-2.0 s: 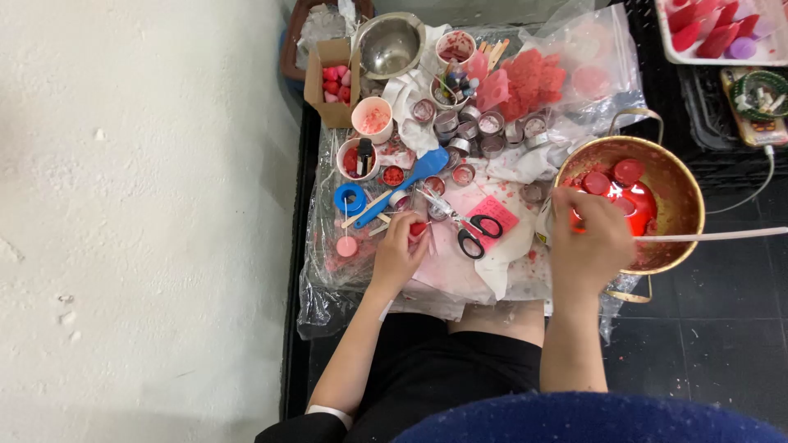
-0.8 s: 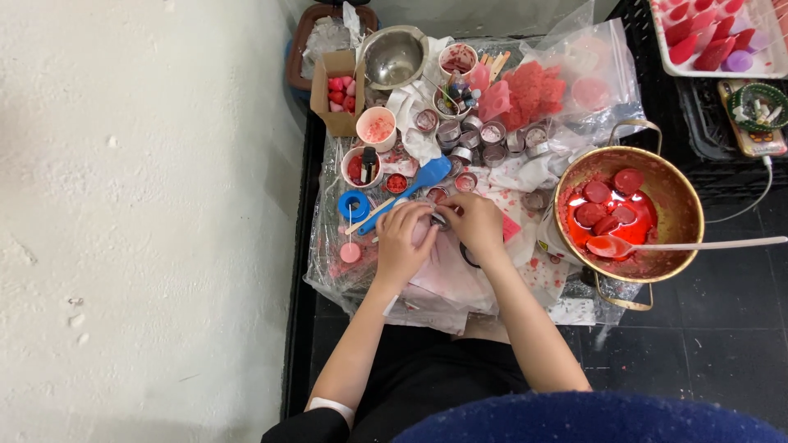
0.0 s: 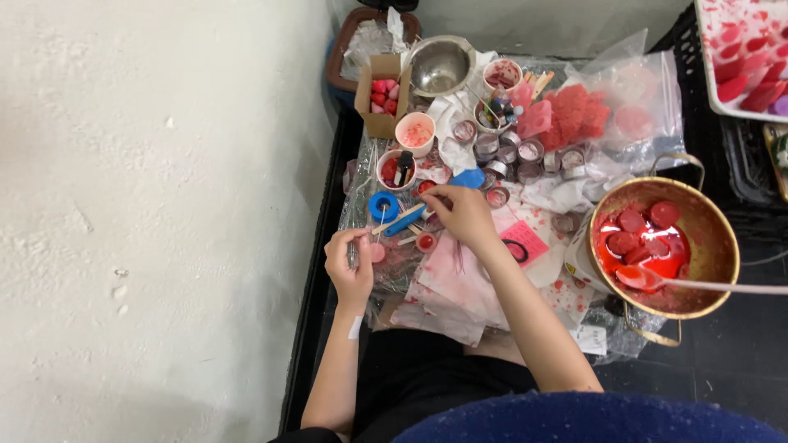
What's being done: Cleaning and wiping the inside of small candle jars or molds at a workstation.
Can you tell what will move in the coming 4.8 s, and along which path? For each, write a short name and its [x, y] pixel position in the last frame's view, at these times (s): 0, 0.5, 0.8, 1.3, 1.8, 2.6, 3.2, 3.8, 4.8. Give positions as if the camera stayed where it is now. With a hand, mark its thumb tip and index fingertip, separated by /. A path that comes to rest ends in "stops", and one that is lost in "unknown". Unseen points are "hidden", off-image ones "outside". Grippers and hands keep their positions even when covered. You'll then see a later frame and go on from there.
red cone-shaped candle in a small clear cup: [425, 242] [425, 242] [425, 242] [425, 242] [425, 242] [428, 240] [433, 218] [436, 207] [463, 227]
white wiping tissue: [456, 153] [456, 153] [456, 153] [456, 153] [456, 153] [456, 153] [456, 153] [463, 149] [483, 249]
left hand: [365, 237]/[364, 233] [354, 130]/[355, 125] [345, 94]/[358, 70] [379, 186]/[383, 175] [429, 256]/[412, 224] [430, 253]/[429, 232] [433, 235]/[424, 206] [435, 229]/[433, 206] [459, 241]/[454, 213]
right hand: [426, 199]/[427, 194] [424, 84]/[425, 75] [395, 39]/[386, 13] [449, 80]/[434, 66] [450, 242]/[441, 218] [486, 255]/[480, 243] [467, 182]/[469, 165] [485, 144]/[482, 153] [506, 235]/[495, 206]

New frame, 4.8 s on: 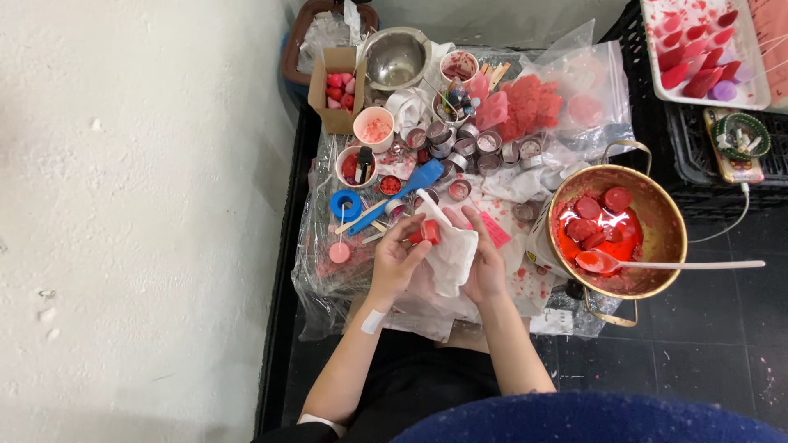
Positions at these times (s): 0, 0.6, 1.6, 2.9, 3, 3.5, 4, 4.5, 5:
red cone-shaped candle in a small clear cup: [425, 233] [448, 241] [445, 234] [435, 226] [432, 225] [436, 230] [433, 229] [449, 235] [451, 248]
white wiping tissue: [452, 251] [444, 231] [439, 237] [443, 271] [444, 269] [456, 237] [445, 241] [456, 255] [460, 261]
left hand: [428, 244]/[423, 216] [449, 253]/[446, 235] [444, 246]/[437, 220] [420, 236]/[416, 203] [417, 235]/[414, 201] [414, 228]/[422, 204] [437, 242]/[411, 205] [446, 252]/[427, 208] [446, 260]/[441, 221]
right hand: [475, 235]/[463, 207] [463, 238]/[445, 218] [459, 227]/[451, 216] [461, 244]/[472, 224] [460, 261]/[473, 234] [474, 226]/[468, 213] [448, 242]/[449, 232] [468, 258]/[454, 226] [459, 247]/[458, 228]

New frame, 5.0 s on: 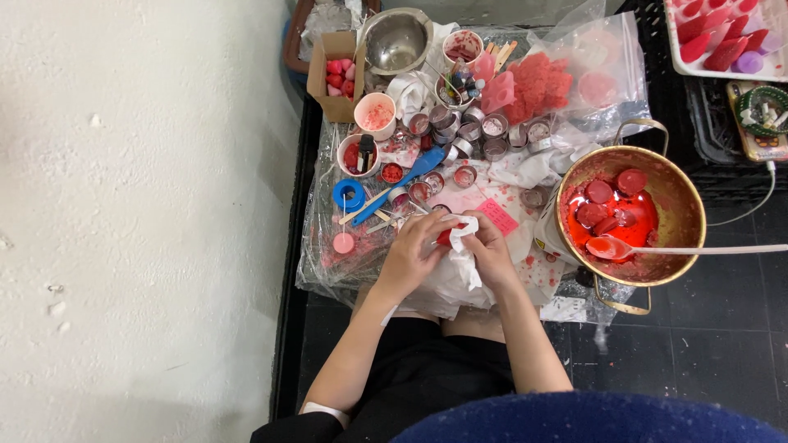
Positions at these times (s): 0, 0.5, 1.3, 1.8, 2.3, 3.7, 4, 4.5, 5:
red cone-shaped candle in a small clear cup: [448, 236] [452, 239] [454, 229] [451, 231] [445, 230] [440, 228] [441, 226] [437, 229] [430, 224]
white wiping tissue: [463, 250] [468, 247] [466, 250] [467, 247] [463, 248] [461, 258] [459, 254] [450, 235] [428, 259]
left hand: [448, 249]/[441, 210] [449, 252]/[445, 207] [460, 246]/[436, 200] [460, 250]/[429, 196] [448, 248]/[420, 195] [443, 249]/[418, 193] [446, 244]/[420, 198] [444, 242]/[417, 201] [440, 237]/[408, 195]
right hand: [462, 236]/[461, 217] [470, 218]/[462, 213] [472, 226]/[463, 216] [476, 218]/[462, 215] [486, 226]/[464, 217] [472, 231]/[456, 219] [464, 235]/[462, 215] [454, 234]/[457, 215] [450, 229]/[449, 220]

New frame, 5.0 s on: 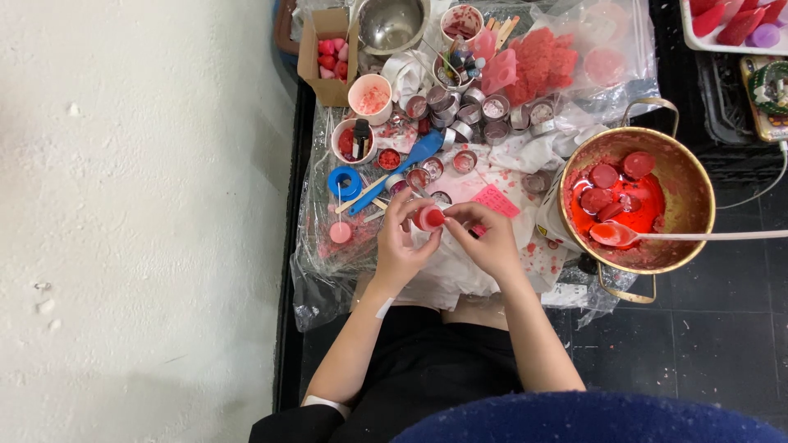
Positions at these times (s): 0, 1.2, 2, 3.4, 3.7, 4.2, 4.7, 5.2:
red cone-shaped candle in a small clear cup: [430, 218] [402, 230] [379, 226] [421, 230] [425, 235] [431, 240] stops
left hand: [440, 230]/[406, 188] [415, 242]/[385, 204] [384, 239]/[355, 210] [434, 237]/[418, 215] [434, 241]/[419, 220] [436, 243]/[425, 224] [437, 246]/[428, 227] [435, 250]/[426, 228]
right hand: [450, 222]/[448, 212] [452, 218]/[454, 216] [389, 222]/[388, 216] [457, 228]/[460, 223] [454, 230]/[461, 227] [454, 232]/[461, 232] stops

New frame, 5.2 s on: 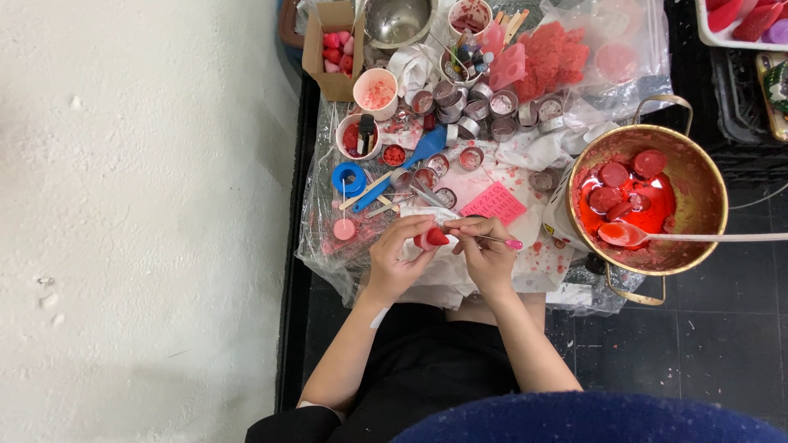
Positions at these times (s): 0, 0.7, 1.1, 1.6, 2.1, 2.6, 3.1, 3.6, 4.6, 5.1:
red cone-shaped candle in a small clear cup: [432, 237] [434, 238] [432, 233] [434, 235] [437, 237] [429, 229] [429, 228] [430, 225] [418, 216] [422, 217]
thin metal tool with pink tip: [485, 237] [494, 225] [488, 230] [488, 226] [488, 222] [489, 216] [476, 222] [490, 207] [488, 173] [630, 161]
left hand: [437, 246]/[428, 223] [441, 248]/[432, 223] [441, 241]/[430, 215] [440, 245]/[433, 220] [442, 248]/[436, 220] [438, 247]/[430, 209] [439, 246]/[432, 204] [440, 242]/[432, 205] [422, 233]/[414, 201] [428, 235]/[420, 208]
right hand: [461, 228]/[468, 229] [467, 223]/[474, 218] [462, 226]/[472, 225] [464, 224]/[474, 223] [465, 221]/[476, 219] [477, 208]/[469, 204] [447, 229]/[442, 217] [477, 213]/[475, 214] [483, 177]/[497, 186] [621, 160]/[636, 161]

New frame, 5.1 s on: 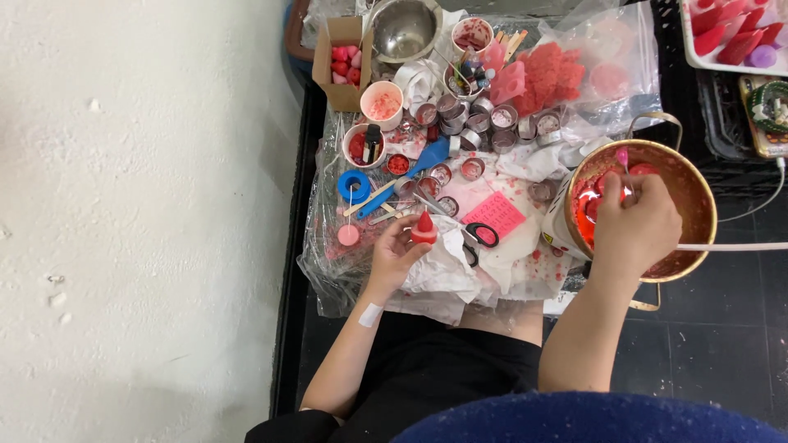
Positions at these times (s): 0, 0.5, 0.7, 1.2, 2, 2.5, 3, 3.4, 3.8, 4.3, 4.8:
red cone-shaped candle in a small clear cup: [424, 229] [425, 227] [416, 221] [412, 223] [422, 227] [434, 231] [439, 237] [443, 241] [442, 239] [444, 237] [437, 234]
white wiping tissue: [441, 263] [441, 263] [441, 263] [441, 263] [456, 256] [453, 266] [450, 249] [461, 247] [455, 252] [458, 260] [466, 257]
thin metal tool with pink tip: [625, 178] [636, 179] [532, 175] [497, 184] stops
left hand: [429, 247]/[422, 219] [430, 243]/[422, 217] [421, 234]/[413, 211] [421, 239]/[406, 213] [434, 245]/[416, 218] [439, 250]/[422, 214] [440, 251]/[430, 235] [454, 262]/[439, 219] [456, 258]/[430, 208] [457, 253]/[446, 217] [451, 248]/[435, 204]
right hand: [617, 178]/[632, 179] [619, 186]/[632, 174] [533, 188]/[534, 177] [450, 255]/[469, 240] [467, 229]/[471, 210] [443, 244]/[440, 222] [450, 235]/[442, 218] [462, 232]/[442, 234] [460, 228]/[434, 226] [460, 228]/[443, 226] [459, 229]/[450, 218]

